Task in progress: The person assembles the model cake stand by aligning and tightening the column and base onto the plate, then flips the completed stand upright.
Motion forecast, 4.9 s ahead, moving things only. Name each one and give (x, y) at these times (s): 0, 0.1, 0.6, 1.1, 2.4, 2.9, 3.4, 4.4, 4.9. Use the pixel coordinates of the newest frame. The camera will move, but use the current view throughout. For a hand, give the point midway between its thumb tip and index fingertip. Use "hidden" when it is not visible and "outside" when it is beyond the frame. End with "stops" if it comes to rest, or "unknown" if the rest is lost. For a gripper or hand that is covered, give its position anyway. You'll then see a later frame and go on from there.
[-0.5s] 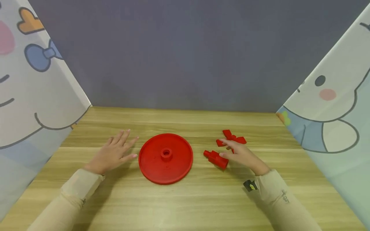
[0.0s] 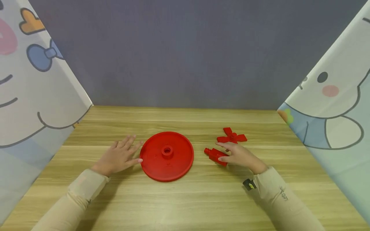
red cylindrical column: (217, 157) (217, 157) (217, 156) (217, 156) (215, 153) (209, 149) (197, 146) (182, 141) (178, 141)
right hand: (219, 154) (220, 154) (219, 159) (219, 159) (219, 156) (214, 152) (202, 149) (182, 139) (178, 138)

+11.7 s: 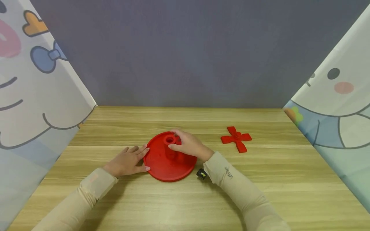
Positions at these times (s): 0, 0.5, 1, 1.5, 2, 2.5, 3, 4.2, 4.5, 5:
right hand: (167, 140) (168, 143) (167, 142) (166, 139) (165, 139) (164, 142) (165, 143) (174, 140) (186, 139) (208, 141)

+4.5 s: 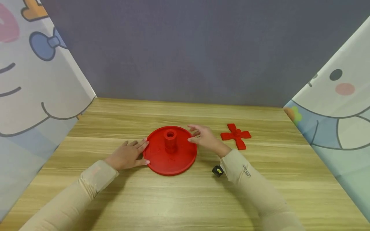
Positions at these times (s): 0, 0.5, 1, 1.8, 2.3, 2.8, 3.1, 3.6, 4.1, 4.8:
red cross-shaped base: (236, 135) (236, 135) (236, 135) (236, 135) (236, 136) (233, 135) (228, 137) (220, 139) (218, 137) (216, 134)
right hand: (187, 134) (209, 137) (231, 140) (246, 145) (242, 146) (240, 145) (235, 145) (227, 146) (225, 142) (227, 137)

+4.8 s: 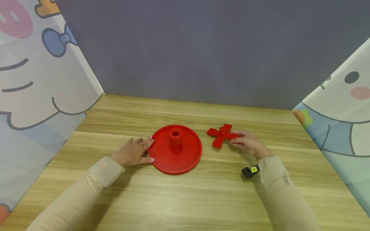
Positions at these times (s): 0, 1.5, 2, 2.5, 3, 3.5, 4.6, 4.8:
red cross-shaped base: (223, 135) (224, 123) (211, 119) (198, 119) (186, 119) (181, 123) (178, 126) (178, 126)
right hand: (233, 138) (235, 132) (221, 128) (207, 128) (196, 129) (192, 130) (190, 133) (191, 134)

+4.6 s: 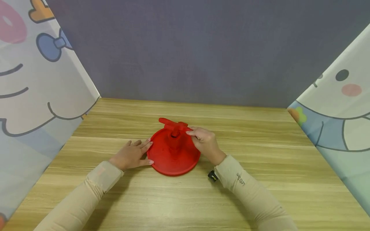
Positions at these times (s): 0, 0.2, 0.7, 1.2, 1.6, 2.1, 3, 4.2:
right hand: (189, 134) (189, 135) (188, 136) (187, 139) (186, 139) (182, 141) (183, 136) (169, 134)

